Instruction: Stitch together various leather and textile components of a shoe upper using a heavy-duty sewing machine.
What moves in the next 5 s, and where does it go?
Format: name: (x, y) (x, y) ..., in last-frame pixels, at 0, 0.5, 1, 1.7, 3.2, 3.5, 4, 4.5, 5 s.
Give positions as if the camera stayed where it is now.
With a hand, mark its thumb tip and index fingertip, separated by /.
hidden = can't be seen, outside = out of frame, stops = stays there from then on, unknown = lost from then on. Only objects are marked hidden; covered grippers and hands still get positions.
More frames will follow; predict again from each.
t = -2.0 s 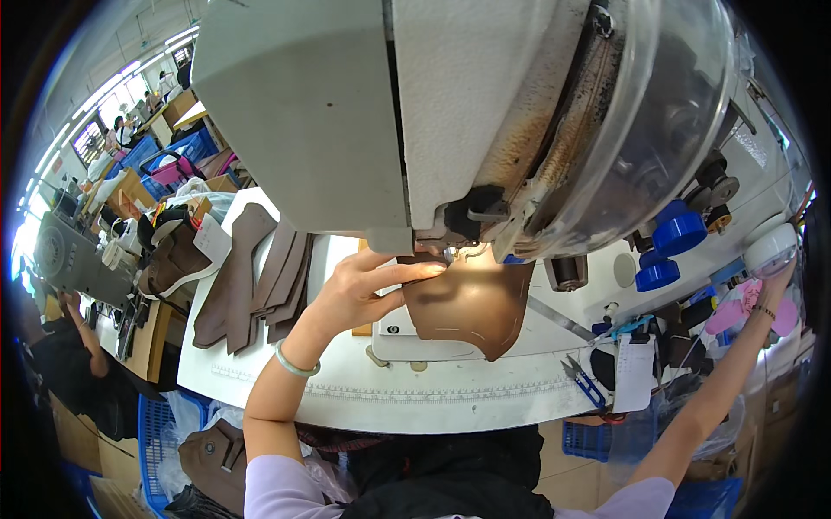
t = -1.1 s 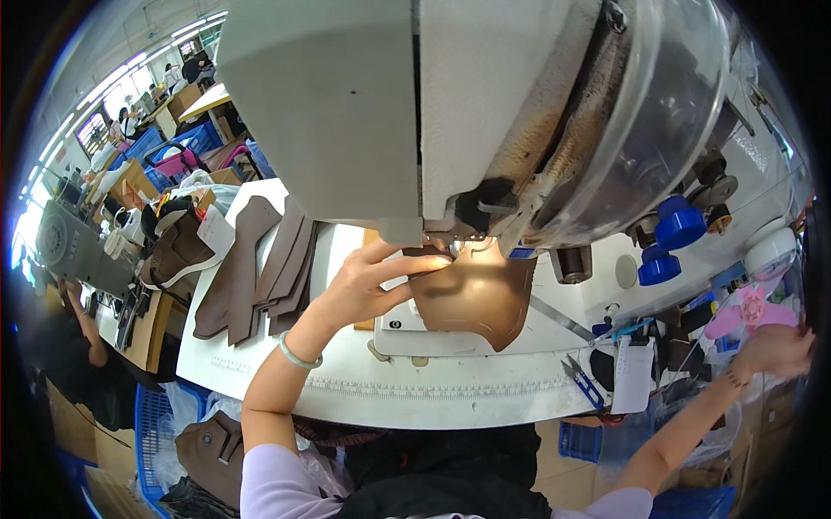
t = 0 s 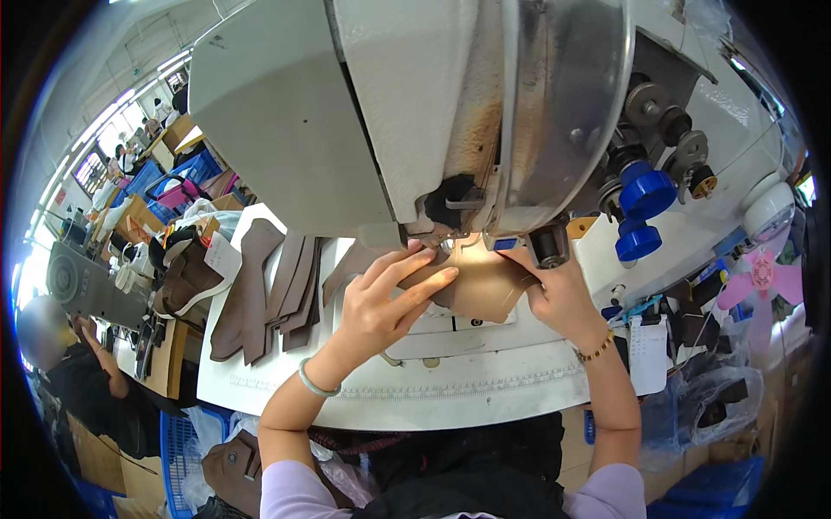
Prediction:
brown leather shoe upper with grey lining: (474, 279) (479, 276) (481, 275) (480, 275) (463, 270) stops
right hand: (539, 276)/(505, 252) (790, 200)/(789, 196) (785, 200)/(780, 193) (792, 212)/(788, 201) (481, 306)/(477, 296) (484, 302)/(478, 297) (483, 304)/(481, 305) (485, 297)/(480, 295) (488, 296)/(483, 295)

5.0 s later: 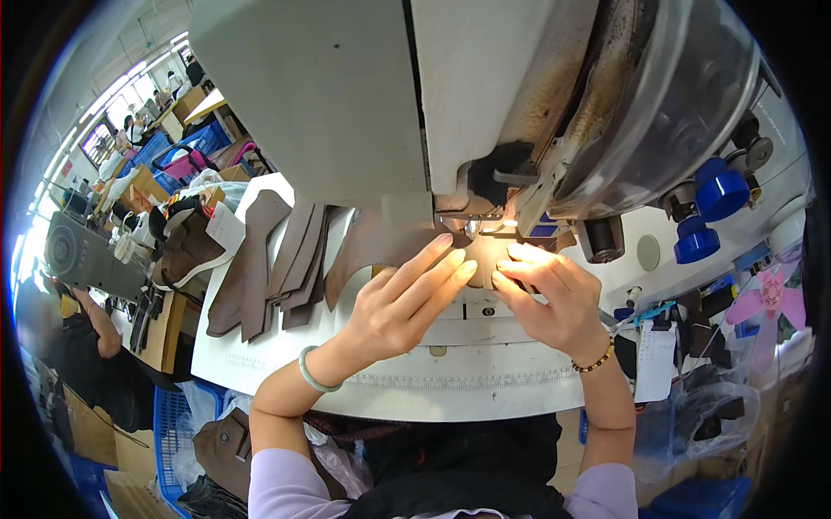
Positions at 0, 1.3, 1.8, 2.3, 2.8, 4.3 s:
brown leather shoe upper with grey lining: (480, 253) (482, 253) (484, 247) (481, 245) (486, 247) (488, 236)
left hand: (432, 278)/(459, 263) (425, 278)/(459, 264) (439, 269)/(462, 253) (447, 270)/(462, 248) (445, 271)/(459, 253) (444, 271)/(446, 237)
right hand: (506, 286)/(503, 284) (507, 285)/(499, 278) (505, 278)/(495, 268) (499, 272)/(501, 266) (513, 274)/(513, 260) (521, 244)/(514, 242)

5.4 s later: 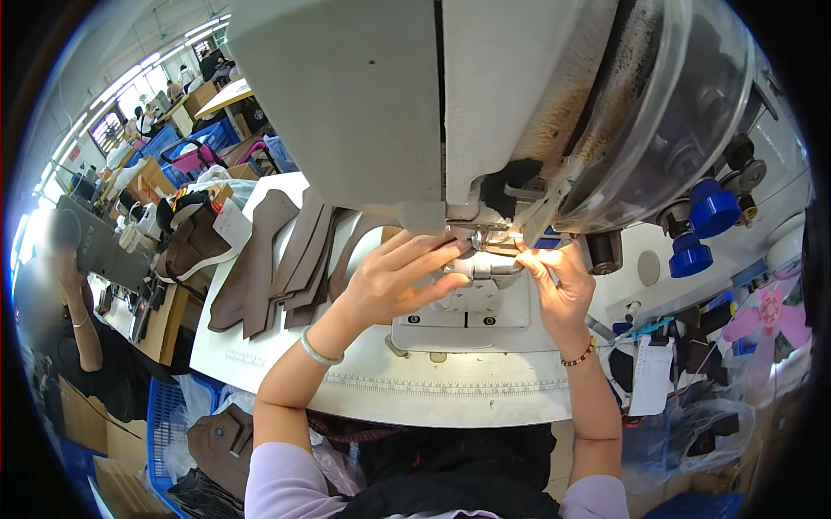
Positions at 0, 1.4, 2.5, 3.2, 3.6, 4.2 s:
brown leather shoe upper with grey lining: (491, 247) (361, 381) (452, 383) (453, 374) (459, 369) (454, 367)
left hand: (457, 279)/(455, 246) (348, 437)/(344, 406) (354, 407)/(366, 382) (394, 405)/(403, 383) (401, 405)/(416, 379) (391, 397)/(414, 372)
right hand: (523, 267)/(525, 251) (429, 437)/(409, 390) (520, 425)/(520, 396) (518, 410)/(511, 382) (515, 405)/(501, 380) (508, 408)/(495, 382)

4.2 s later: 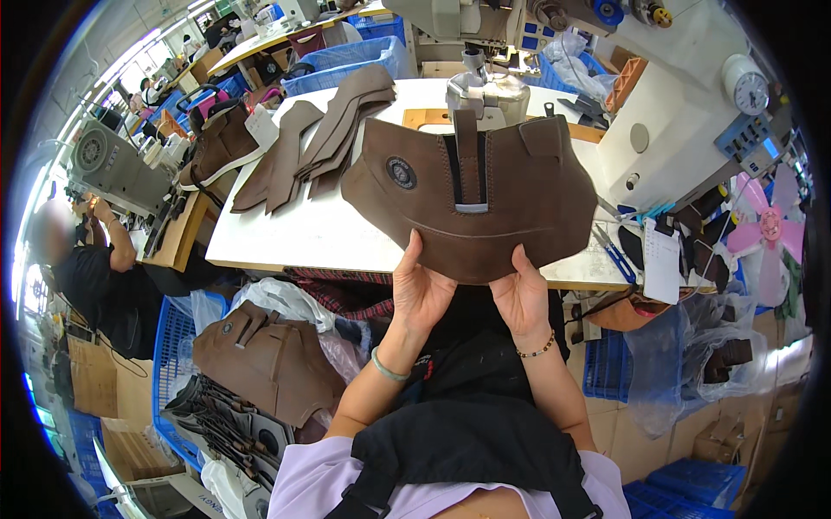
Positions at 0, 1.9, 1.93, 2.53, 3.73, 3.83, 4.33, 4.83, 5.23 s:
brown leather shoe upper with grey lining: (471, 201) (457, 246) (457, 247) (452, 245) (451, 241) (453, 242) (506, 181) (493, 190) (483, 193)
left hand: (410, 235)/(433, 215) (442, 161)/(436, 158) (442, 164)/(436, 161) (413, 202)/(411, 183) (334, 306)/(343, 286) (399, 330)/(409, 293) (412, 205)/(452, 184) (425, 218)/(466, 191) (417, 218)/(453, 192)

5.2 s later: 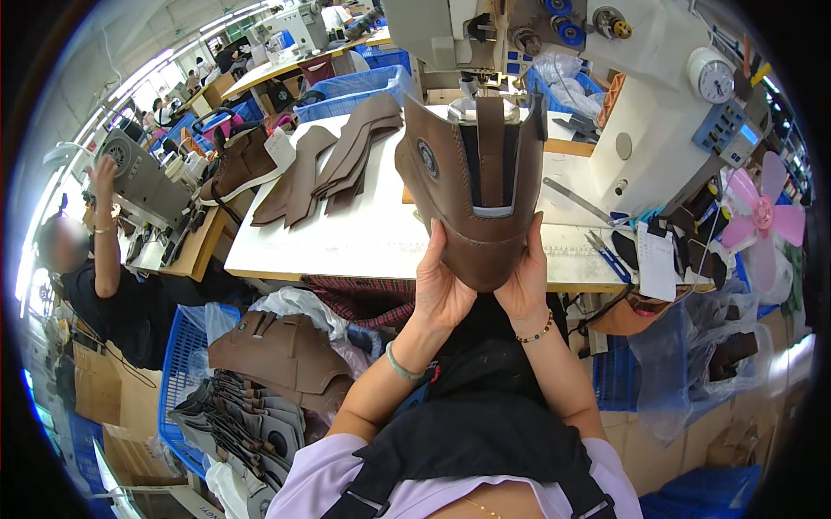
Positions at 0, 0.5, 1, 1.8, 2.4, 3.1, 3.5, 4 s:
brown leather shoe upper with grey lining: (480, 201) (481, 202) (429, 318) (408, 316) (417, 302) (408, 187) (269, 308) (286, 361)
left hand: (424, 224)/(454, 200) (428, 226)/(458, 203) (378, 194)/(409, 208) (382, 187)/(391, 203) (393, 196)/(399, 210) (291, 218)/(300, 200) (181, 266)/(186, 260) (226, 360)/(215, 365)
right hand: (540, 217)/(506, 192) (534, 219)/(505, 199) (496, 321)/(514, 325) (482, 294)/(499, 294) (489, 293)/(500, 292) (451, 250)/(433, 232) (400, 252)/(376, 244) (395, 270)/(380, 274)

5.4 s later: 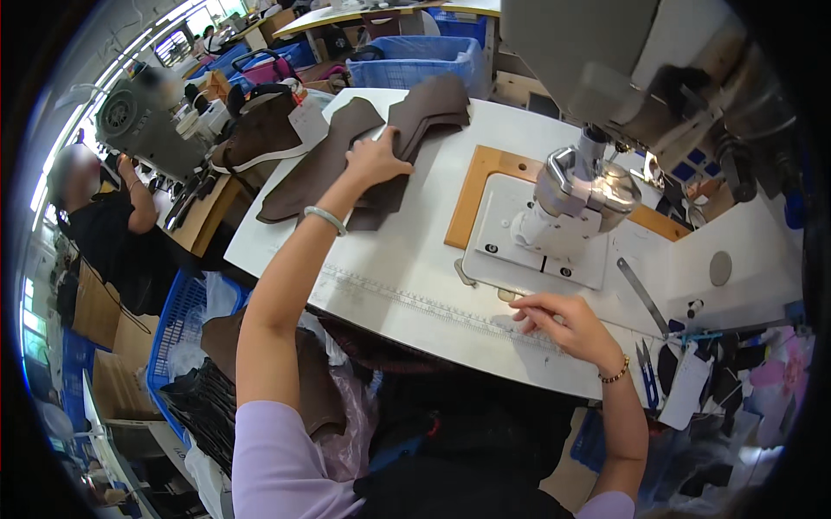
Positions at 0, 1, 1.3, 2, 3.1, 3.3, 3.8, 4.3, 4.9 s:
stack of grey-lined brown shoe uppers: (229, 465) (229, 465) (229, 465) (229, 465) (220, 458) (217, 450) (201, 470) (137, 469) (338, 347)
left hand: (412, 174)/(391, 131) (291, 239)/(294, 207) (213, 351)/(207, 322) (184, 409)/(190, 445) (242, 431)/(204, 429) (235, 437)/(205, 429) (203, 457)/(197, 448) outside/(136, 487) (262, 323)/(329, 304)
right hand: (530, 315)/(517, 307) (493, 317)/(474, 307) (392, 381)/(357, 373) (348, 421)/(298, 394) (241, 414)/(234, 404) (258, 431)/(252, 422) (233, 459)/(211, 441) outside/(154, 512) (337, 425)/(315, 380)

